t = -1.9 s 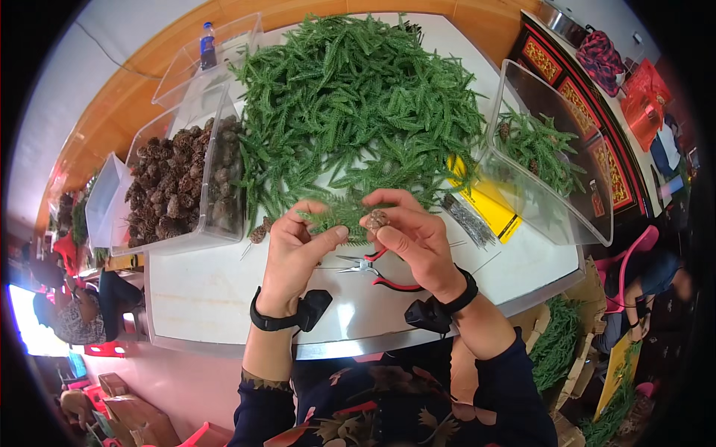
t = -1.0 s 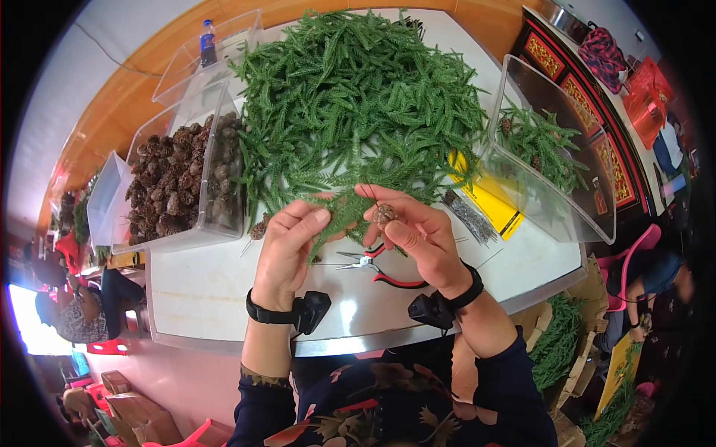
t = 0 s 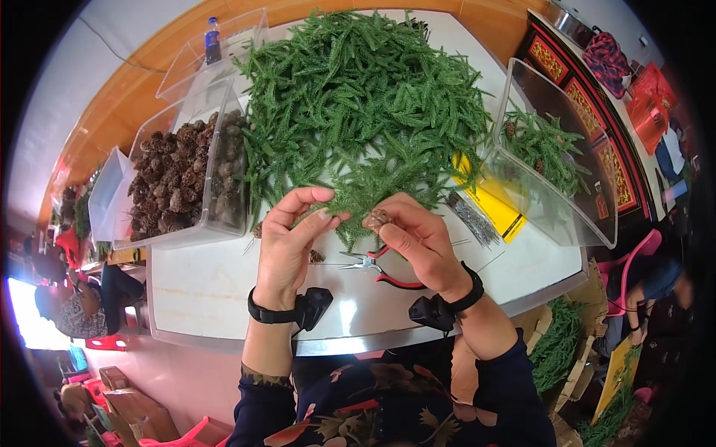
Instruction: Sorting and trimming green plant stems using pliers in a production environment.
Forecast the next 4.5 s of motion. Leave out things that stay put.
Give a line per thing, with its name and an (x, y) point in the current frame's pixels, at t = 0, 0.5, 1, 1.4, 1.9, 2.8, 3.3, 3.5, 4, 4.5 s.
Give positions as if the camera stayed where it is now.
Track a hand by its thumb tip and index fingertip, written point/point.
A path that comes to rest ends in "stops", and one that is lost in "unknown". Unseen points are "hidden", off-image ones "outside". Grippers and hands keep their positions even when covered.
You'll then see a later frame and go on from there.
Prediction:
green artificial fir sprig: (352, 208) (352, 210) (354, 211) (356, 210) (356, 210) (360, 211) (354, 210) (345, 184) (304, 100) (341, 237)
small wired brown pine cone: (377, 220) (371, 226) (375, 226) (380, 222) (376, 225) (376, 224) (375, 230) (398, 214) (412, 206) (375, 242)
left hand: (326, 214)/(325, 191) (317, 205)/(321, 191) (314, 204)/(319, 194) (314, 202)/(319, 199) (327, 206)/(326, 201) (336, 216)/(339, 215) (320, 203)/(323, 183) (321, 180)/(318, 141) (276, 91)/(279, 83) (326, 229)/(322, 215)
right hand: (385, 231)/(366, 222) (378, 230)/(363, 236) (382, 225)/(367, 237) (387, 216)/(370, 238) (385, 218)/(366, 239) (386, 219)/(362, 241) (385, 224)/(365, 246) (406, 208)/(385, 231) (423, 204)/(396, 218) (385, 255)/(363, 246)

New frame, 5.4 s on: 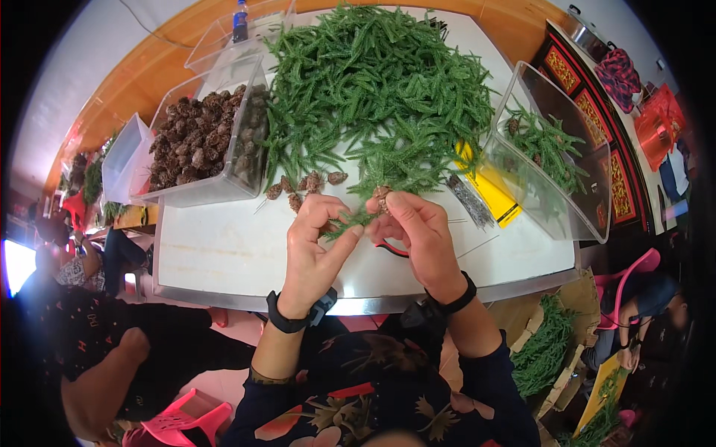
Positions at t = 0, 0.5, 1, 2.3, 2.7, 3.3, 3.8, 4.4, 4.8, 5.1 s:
green artificial fir sprig: (349, 222) (339, 231) (353, 236) (352, 235) (359, 238) (361, 249) (369, 259) (379, 275) (382, 283) (384, 285)
small wired brown pine cone: (381, 198) (379, 215) (370, 245) (362, 249) (363, 260) (373, 271) (366, 280) (366, 289) stops
left hand: (359, 233)/(348, 222) (344, 237)/(338, 232) (339, 231)/(335, 226) (348, 246)/(344, 236) (351, 245)/(348, 241) (368, 258)/(368, 259) (372, 256)/(375, 257) (375, 266)/(379, 267) (379, 267)/(384, 272) (378, 268)/(384, 272)
right hand: (391, 201)/(369, 206) (391, 210)/(366, 218) (377, 247)/(360, 258) (376, 238)/(351, 259) (370, 259)/(362, 270) (379, 266)/(381, 254) (370, 275)/(379, 259) (388, 255)/(384, 250) (392, 260)/(389, 254) (391, 262)/(389, 257)

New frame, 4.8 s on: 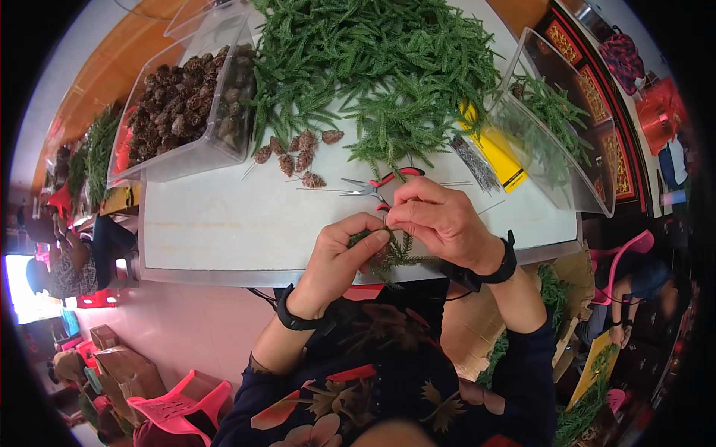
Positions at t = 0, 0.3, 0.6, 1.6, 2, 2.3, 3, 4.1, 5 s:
green artificial fir sprig: (387, 250) (388, 252) (389, 255) (386, 255) (388, 256) (381, 253) (364, 241) (366, 266) (355, 257)
small wired brown pine cone: (369, 264) (373, 260) (374, 259) (371, 265) hidden hidden hidden (349, 277) (351, 265)
left hand: (383, 232)/(388, 237) (382, 233)/(388, 238) (382, 234)/(389, 240) (382, 239)/(386, 245) (385, 243)/(387, 245) (384, 245)/(383, 240) (371, 234)/(367, 226) (358, 250)/(362, 248) (353, 246)/(356, 244)
right hand: (397, 225)/(394, 218) (396, 226)/(395, 221) (394, 235)/(394, 228) (400, 226)/(384, 225) (399, 232)/(392, 226) (398, 236)/(395, 229) (389, 217)/(392, 211) (379, 244)/(365, 228) (377, 255)/(370, 234)

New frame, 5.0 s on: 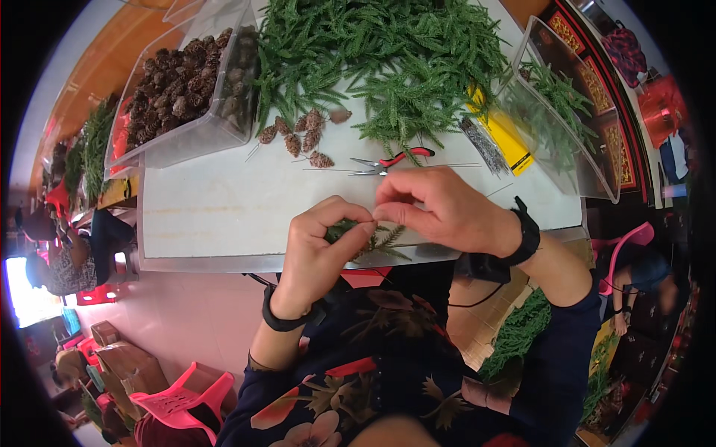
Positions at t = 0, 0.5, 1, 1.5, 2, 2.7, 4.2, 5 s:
green artificial fir sprig: (367, 237) (369, 237) (366, 238) (358, 235) (362, 216) (326, 211) (335, 211) (337, 212)
small wired brown pine cone: (362, 246) (356, 250) (348, 254) hidden hidden hidden hidden hidden
red and black needle-nose pliers: (390, 167) (390, 167) (390, 167) (390, 167) (398, 170) (398, 168) (385, 206) (383, 208)
left hand: (365, 226)/(368, 224) (369, 226)/(371, 222) (359, 224)/(363, 222) (358, 231)/(359, 227) (363, 223)/(357, 201) (298, 200)/(302, 182) (334, 209)/(331, 185) (333, 214)/(329, 187)
right hand: (389, 235)/(383, 213) (389, 225)/(379, 215) (382, 221)/(374, 206) (382, 228)/(382, 219) (427, 191)/(429, 162) (416, 193)/(409, 164) (389, 234)/(396, 188) (388, 237)/(389, 206)

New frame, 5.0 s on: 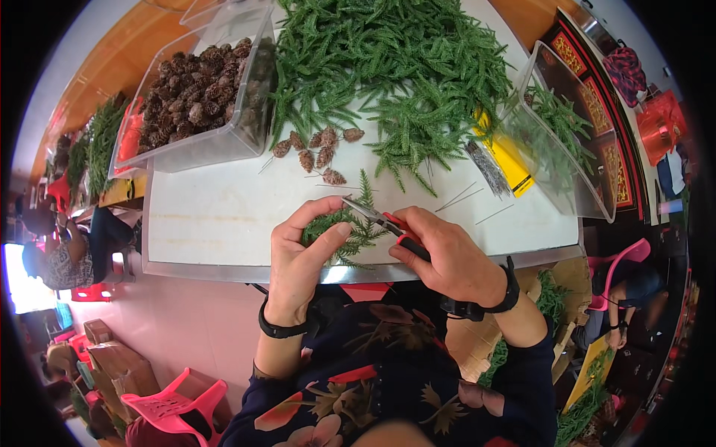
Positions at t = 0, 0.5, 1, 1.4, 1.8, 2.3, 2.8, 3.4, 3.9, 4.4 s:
green artificial fir sprig: (349, 229) (357, 237) (356, 225) (362, 225) (363, 228) (364, 235) (355, 228) (339, 158) (381, 151) (365, 165)
small wired brown pine cone: hidden hidden hidden hidden (352, 224) (352, 228) (350, 225) (331, 176) (367, 147) (355, 169)
red and black needle-nose pliers: (392, 226) (399, 214) (412, 203) (406, 218) (402, 218) (404, 225) (401, 223) (385, 162) (401, 139) (396, 152)
left hand: (345, 230)/(342, 204) (347, 229)/(349, 207) (354, 228)/(346, 197) (359, 233)/(355, 203) (356, 231)/(352, 203) (346, 234)/(348, 207) (353, 235)/(350, 204) (352, 165)/(342, 142) (367, 125)/(373, 111) (362, 144)/(365, 144)
right hand: (396, 254)/(398, 224) (425, 222)/(422, 201) (433, 222)/(431, 187) (418, 246)/(407, 213) (415, 246)/(412, 220) (418, 252)/(417, 218) (414, 250)/(414, 219) (390, 195)/(387, 162) (405, 161)/(403, 138) (413, 167)/(405, 141)

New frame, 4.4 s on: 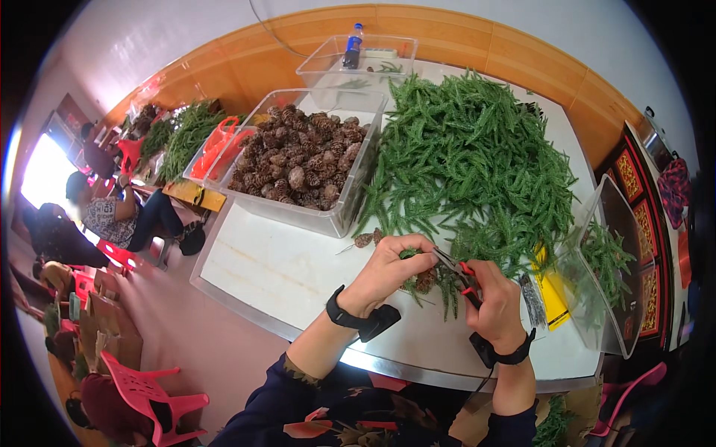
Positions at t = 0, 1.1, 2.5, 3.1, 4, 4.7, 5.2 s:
green artificial fir sprig: (432, 279) (424, 284) (516, 236) (557, 244) (603, 253) stops
small wired brown pine cone: (423, 280) (407, 275) (519, 229) (554, 235) (595, 244) stops
red and black needle-nose pliers: (461, 275) (466, 276) (560, 262) (558, 280) (465, 296) (447, 318) (448, 319)
small wired brown pine cone: (403, 281) (403, 281) (403, 281) (403, 281) (412, 246) (413, 231) (450, 271)
left hand: (435, 261)/(437, 261) (421, 257)/(431, 252) (437, 255)/(437, 227) (415, 226)/(417, 219) (406, 246)/(404, 230) (396, 221)/(408, 226) (440, 267)/(435, 266)
right hand: (470, 289)/(470, 267) (456, 293)/(461, 261) (555, 288)/(564, 267) (551, 297)/(568, 266) (465, 316)/(475, 282) (446, 339)/(453, 301) (459, 290)/(462, 275)

